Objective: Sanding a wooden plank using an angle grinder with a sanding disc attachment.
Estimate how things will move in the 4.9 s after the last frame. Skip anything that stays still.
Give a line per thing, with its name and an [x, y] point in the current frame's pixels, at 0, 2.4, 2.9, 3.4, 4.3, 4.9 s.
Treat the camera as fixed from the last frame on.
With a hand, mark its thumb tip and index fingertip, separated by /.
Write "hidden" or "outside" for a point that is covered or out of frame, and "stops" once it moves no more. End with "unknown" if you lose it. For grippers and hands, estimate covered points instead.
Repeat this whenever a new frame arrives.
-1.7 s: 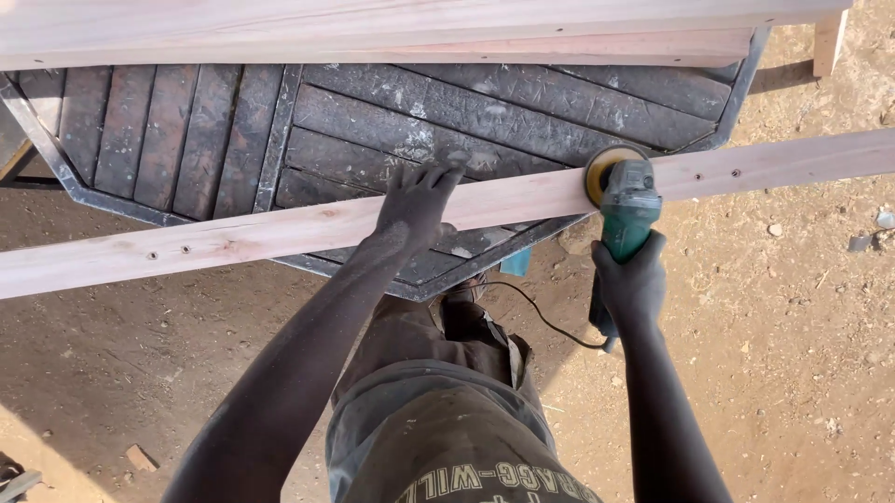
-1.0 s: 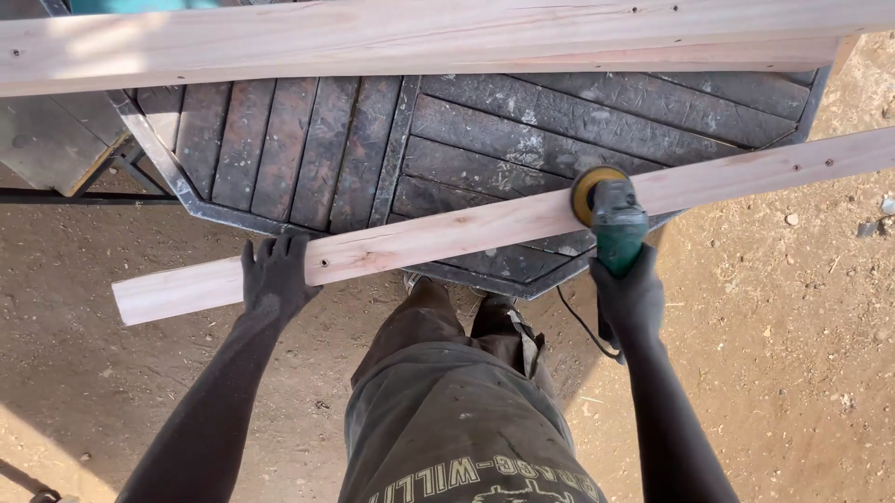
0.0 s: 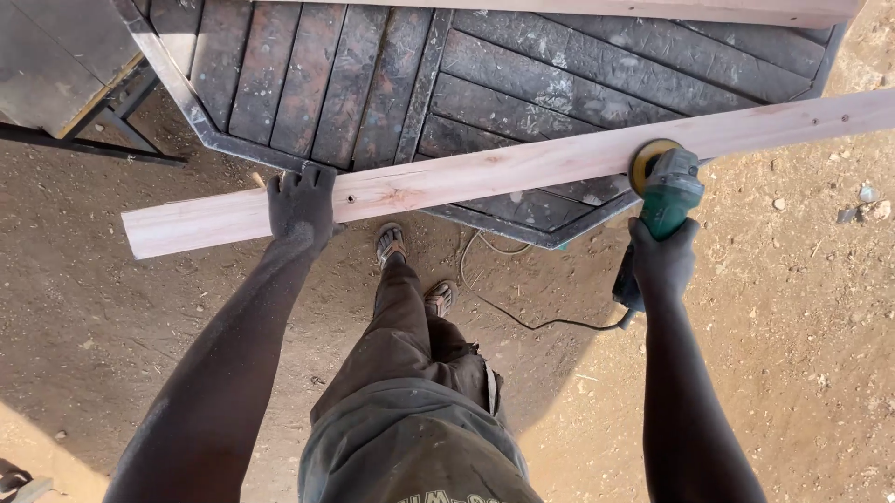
green angle grinder with yellow sanding disc: [664, 207] [335, 237] [328, 246] [396, 194] [332, 242] [144, 251]
long narrow wooden plank with drilled holes: [538, 165] [463, 175] [463, 175] [463, 175] [452, 177] [449, 176]
right hand: [631, 221]/[674, 225] [317, 274]/[359, 242] [323, 287]/[360, 252] [380, 233]/[419, 210] [296, 270]/[349, 259] [146, 300]/[183, 253]

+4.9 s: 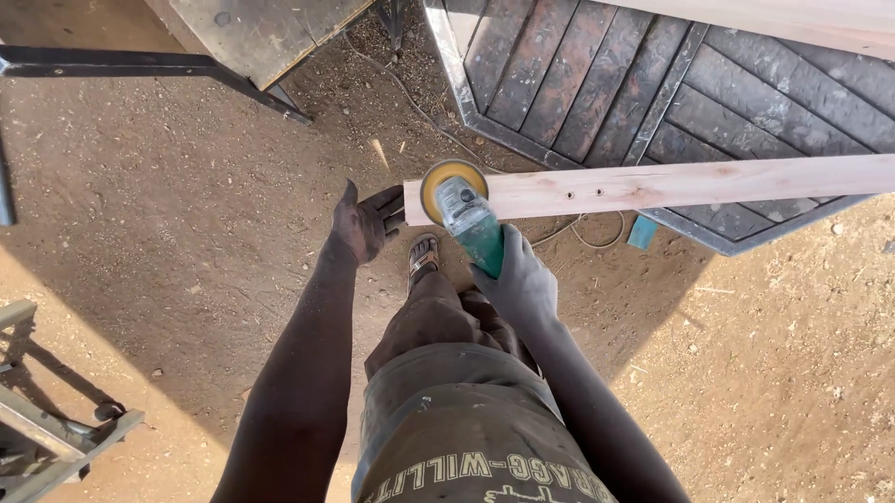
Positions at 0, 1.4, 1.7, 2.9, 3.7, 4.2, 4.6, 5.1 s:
green angle grinder with yellow sanding disc: [473, 226] [510, 200] [600, 199] [512, 223] [454, 209] [459, 204] [456, 205] [468, 226]
long narrow wooden plank with drilled holes: [685, 183] [710, 157] [701, 158] [699, 160] [679, 159] [680, 162] [682, 161] [674, 162]
left hand: [348, 181]/[402, 187] [399, 159]/[415, 162] [400, 159]/[416, 162] [399, 163]/[412, 165] [347, 177]/[409, 163] [346, 176]/[410, 167] [346, 170]/[409, 166] [343, 167]/[408, 165]
right hand: [474, 270]/[507, 232] [502, 248]/[540, 217] [566, 230]/[608, 221] [503, 272]/[538, 241] [457, 262]/[489, 223] [454, 256]/[486, 221] [454, 256]/[486, 218] [464, 277]/[495, 237]

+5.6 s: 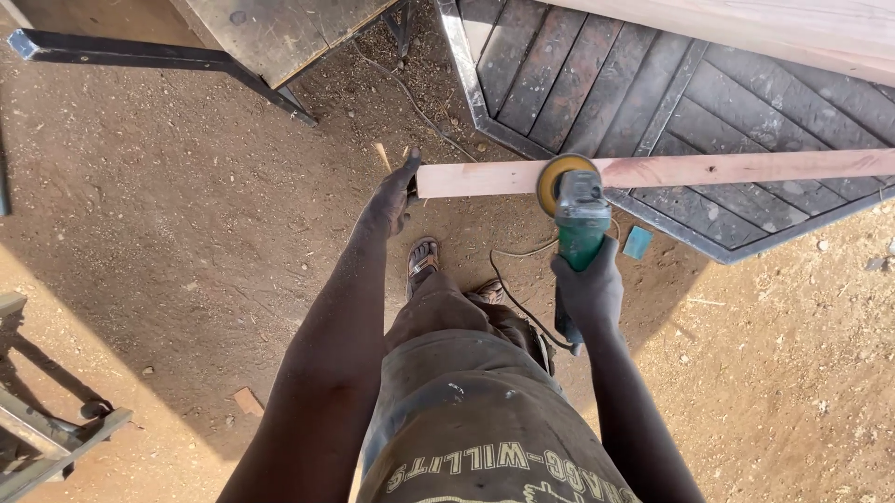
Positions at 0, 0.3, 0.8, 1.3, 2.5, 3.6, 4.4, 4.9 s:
green angle grinder with yellow sanding disc: [580, 224] [608, 218] [516, 200] [698, 208] [700, 221] [602, 232] [663, 210] [744, 201]
long narrow wooden plank with drilled holes: [685, 170] [691, 171] [692, 172] [748, 171] [747, 168] [728, 172] [735, 173] [775, 171]
left hand: [407, 146]/[427, 165] [405, 158]/[426, 171] [386, 159]/[420, 173] [429, 164]/[431, 178] [405, 164]/[419, 172] [403, 163]/[414, 171] [407, 164]/[417, 173] [406, 170]/[418, 177]
right hand: [555, 258]/[593, 241] [576, 246]/[615, 238] [511, 250]/[543, 217] [660, 223]/[700, 226] [671, 252]/[706, 244] [607, 276]/[631, 240] [650, 250]/[683, 228] [720, 230]/[757, 218]

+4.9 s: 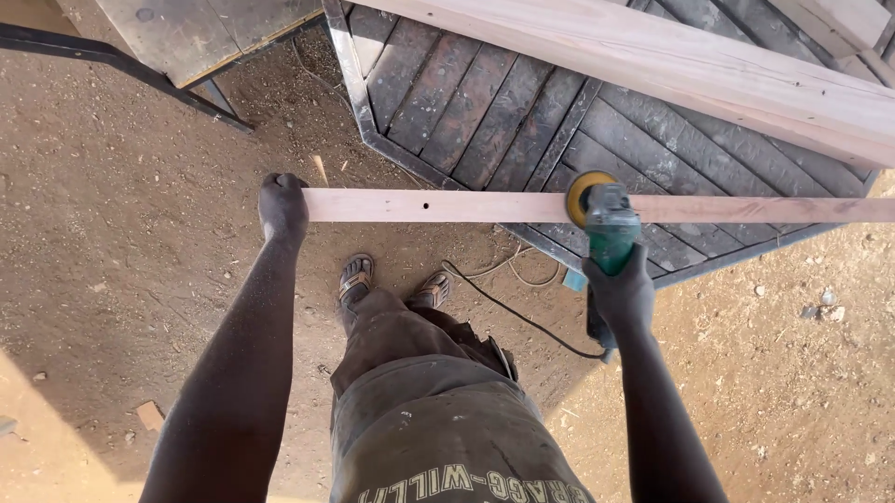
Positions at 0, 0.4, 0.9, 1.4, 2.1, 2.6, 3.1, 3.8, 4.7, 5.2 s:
green angle grinder with yellow sanding disc: [610, 235] [663, 249] [595, 256] [584, 243] [347, 240] [326, 245] [459, 244] [748, 250] [726, 253] [743, 240]
long narrow wooden plank with drilled holes: [650, 208] [613, 208] [624, 206] [621, 207] [532, 213] [537, 212] [601, 211] [641, 205] [631, 210] [638, 209]
left hand: [285, 178]/[302, 187] [286, 180]/[305, 188] [281, 177]/[299, 186] [290, 178]/[299, 186] [216, 192]/[298, 195] [223, 193]/[303, 193] [303, 181]/[311, 196] [531, 166]/[508, 170] [528, 170]/[514, 181] [531, 172]/[515, 183]
right hand: [586, 262]/[624, 252] [629, 266]/[664, 268] [570, 287]/[608, 277] [554, 269]/[592, 267] [337, 290]/[375, 252] [322, 292]/[359, 251] [447, 285]/[484, 258] [723, 275]/[753, 270] [710, 282]/[737, 268] [723, 268]/[752, 255]

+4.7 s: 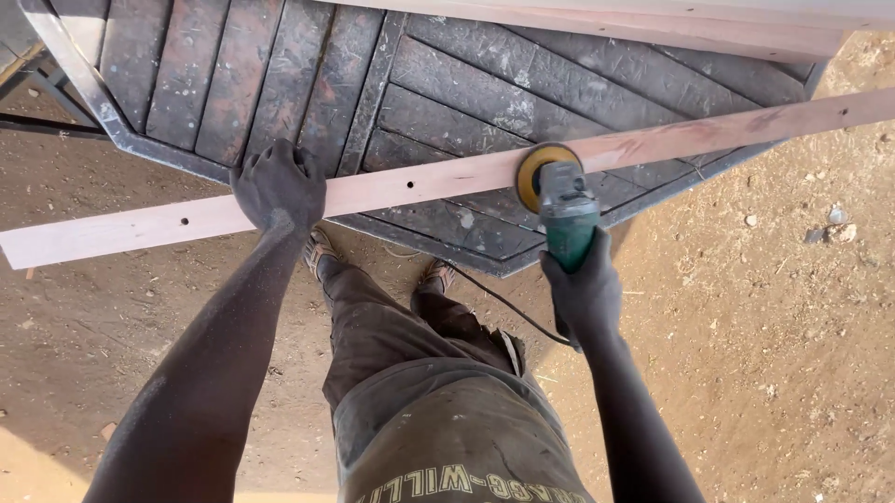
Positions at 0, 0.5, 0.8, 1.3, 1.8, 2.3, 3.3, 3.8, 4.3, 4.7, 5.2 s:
green angle grinder with yellow sanding disc: [566, 217] [585, 197] [490, 202] [723, 181] [479, 206] [759, 192] [666, 199] [544, 197] [509, 182] [510, 171] [557, 178]
long narrow wooden plank with drilled holes: [461, 176] [470, 174] [521, 164] [484, 171] [514, 165] [502, 165] [487, 169] [441, 170] [376, 144] [400, 141] [401, 141]
left hand: [304, 150]/[296, 166] [304, 152]/[296, 168] [304, 150]/[296, 167] [304, 153]/[296, 164] [303, 151]/[294, 164] [305, 152]/[296, 163] [342, 170]/[327, 155] [266, 210]/[271, 165] [168, 89]/[162, 84] [303, 88]/[280, 102] [290, 94]/[281, 103]
right hand: [546, 257]/[586, 232] [560, 237]/[602, 214] [496, 253]/[528, 201] [679, 204]/[726, 205] [492, 258]/[520, 208] [718, 214]/[758, 220] [627, 223]/[670, 220] [523, 244]/[569, 220] [478, 220]/[526, 211] [484, 215]/[531, 195] [521, 209]/[568, 208]

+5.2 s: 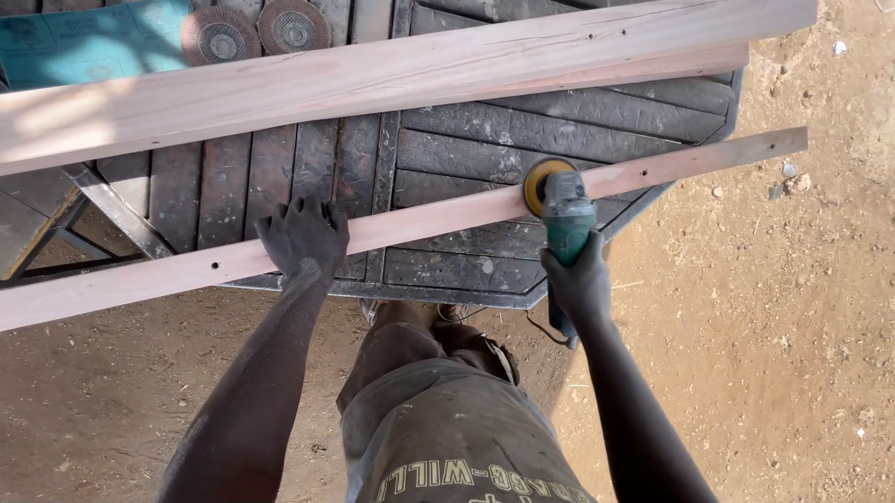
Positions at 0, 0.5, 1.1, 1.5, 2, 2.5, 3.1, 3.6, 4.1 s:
green angle grinder with yellow sanding disc: [566, 221] [606, 225] [527, 248] [653, 211] [564, 218] [650, 190] [810, 154] [661, 184] [740, 188]
long narrow wooden plank with drilled holes: [427, 219] [442, 215] [453, 212] [452, 210] [444, 214] [531, 189] [544, 188] [550, 184] [546, 190]
left hand: [330, 205]/[321, 213] [333, 207]/[328, 215] [337, 207]/[331, 216] [340, 208]/[333, 216] [332, 205]/[327, 214] [502, 141]/[492, 164] [503, 146]/[491, 168] stops
right hand: [544, 253]/[581, 242] [587, 259]/[623, 243] [535, 288]/[563, 252] [622, 236]/[658, 232] [565, 256]/[592, 228] [649, 229]/[676, 202] [781, 176]/[811, 179] [669, 222]/[692, 188] [718, 212]/[746, 204]

